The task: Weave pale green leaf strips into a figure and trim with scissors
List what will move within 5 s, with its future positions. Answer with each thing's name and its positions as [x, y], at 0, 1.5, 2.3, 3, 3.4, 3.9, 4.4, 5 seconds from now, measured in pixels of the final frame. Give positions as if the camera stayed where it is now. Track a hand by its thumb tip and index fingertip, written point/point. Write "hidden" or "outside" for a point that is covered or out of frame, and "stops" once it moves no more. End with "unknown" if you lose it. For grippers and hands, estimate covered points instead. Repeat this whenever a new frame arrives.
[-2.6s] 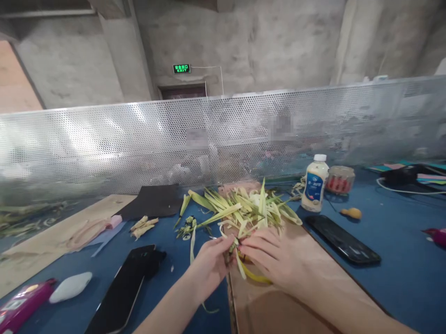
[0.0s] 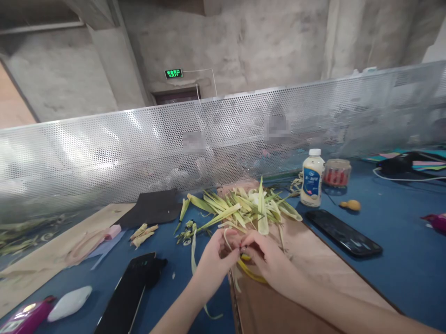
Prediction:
pale green woven leaf figure: [239, 251] [241, 249] [240, 257] [237, 260] [237, 275] stops
left hand: [241, 250]/[237, 236] [239, 250]/[241, 241] [236, 263]/[242, 261] [234, 263]/[240, 266] [239, 286]/[235, 292] [234, 284]/[235, 287] stops
right hand: [247, 248]/[245, 252] [248, 249]/[246, 255] [242, 256]/[239, 254] [242, 256]/[242, 260] [238, 275]/[242, 277] [245, 261]/[236, 266] [242, 278]/[240, 281] [239, 272]/[242, 277]

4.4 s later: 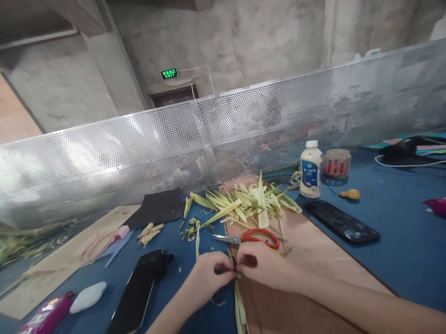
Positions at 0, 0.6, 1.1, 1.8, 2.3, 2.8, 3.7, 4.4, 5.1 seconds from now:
left hand: [236, 275]/[236, 278] [235, 273]/[236, 276] [233, 265]/[233, 275] [236, 269]/[232, 276] [237, 273]/[237, 280] [233, 270]/[237, 279] stops
right hand: [242, 268]/[241, 271] [240, 263]/[243, 267] [241, 261]/[239, 265] [236, 262]/[235, 265] [240, 256]/[237, 259] [242, 271]/[244, 273] stops

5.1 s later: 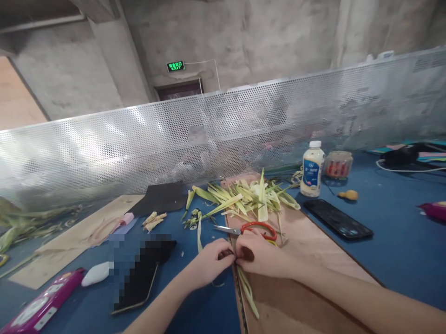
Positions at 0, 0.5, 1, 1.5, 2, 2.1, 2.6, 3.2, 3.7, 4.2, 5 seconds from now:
right hand: [243, 261]/[242, 259] [244, 259]/[243, 258] [244, 260]/[242, 258] [243, 261]/[246, 261] [243, 259]/[245, 260] [243, 259]/[245, 260] [244, 258]/[243, 258] [244, 259]/[245, 258] [246, 259]/[242, 257] [242, 252]/[238, 251] [242, 255]/[237, 253]

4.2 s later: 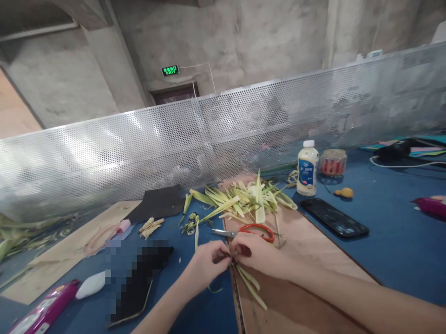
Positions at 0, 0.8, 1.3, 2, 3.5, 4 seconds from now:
left hand: [230, 259]/[231, 260] [230, 259]/[228, 261] [229, 258]/[227, 260] [226, 254]/[224, 257] [218, 253]/[217, 255] [218, 251]/[216, 253]
right hand: [240, 255]/[235, 255] [240, 258]/[234, 257] [238, 259]/[234, 255] [242, 256]/[239, 259] [247, 263]/[249, 266] [248, 260]/[248, 260]

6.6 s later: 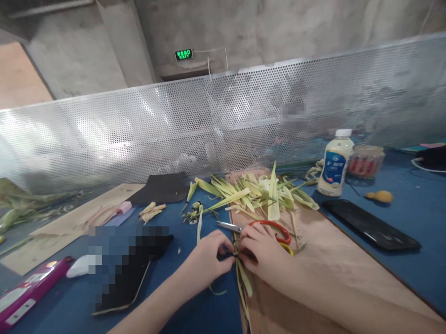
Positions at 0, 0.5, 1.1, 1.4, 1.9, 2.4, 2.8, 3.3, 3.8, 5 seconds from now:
pale green woven leaf figure: [236, 250] [236, 250] [237, 250] [237, 250] [241, 244] [238, 242] [237, 238] [238, 237] [238, 237] [237, 234]
left hand: [232, 258]/[234, 254] [231, 253]/[234, 253] [234, 254]/[233, 253] [232, 255]/[234, 253] [234, 243]/[237, 244] [230, 240]/[236, 238] [239, 242]/[238, 238] [238, 239]/[236, 237] [237, 240]/[236, 238] [235, 236]/[235, 234]
right hand: [242, 253]/[242, 255] [243, 253]/[243, 255] [242, 253]/[243, 256] [245, 254]/[244, 257] [245, 245]/[242, 243] [245, 243]/[241, 247] [243, 237]/[238, 238] [245, 239]/[243, 243] [246, 239]/[245, 245] [247, 238]/[244, 240]

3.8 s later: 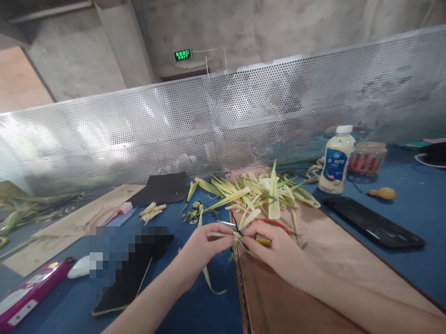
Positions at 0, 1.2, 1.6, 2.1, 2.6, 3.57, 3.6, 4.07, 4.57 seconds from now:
left hand: [237, 239]/[236, 237] [235, 236]/[235, 233] [238, 237]/[236, 235] [240, 241]/[236, 237] [239, 242]/[235, 236] [232, 226]/[231, 236] [232, 226]/[230, 236] [232, 227]/[226, 238] [228, 225]/[229, 232]
right hand: [246, 238]/[245, 244] [247, 238]/[244, 240] [248, 238]/[244, 238] [249, 238]/[246, 241] [248, 239]/[245, 243] [244, 242]/[240, 249] [244, 242]/[240, 250] [246, 247]/[247, 258] [249, 238]/[249, 249]

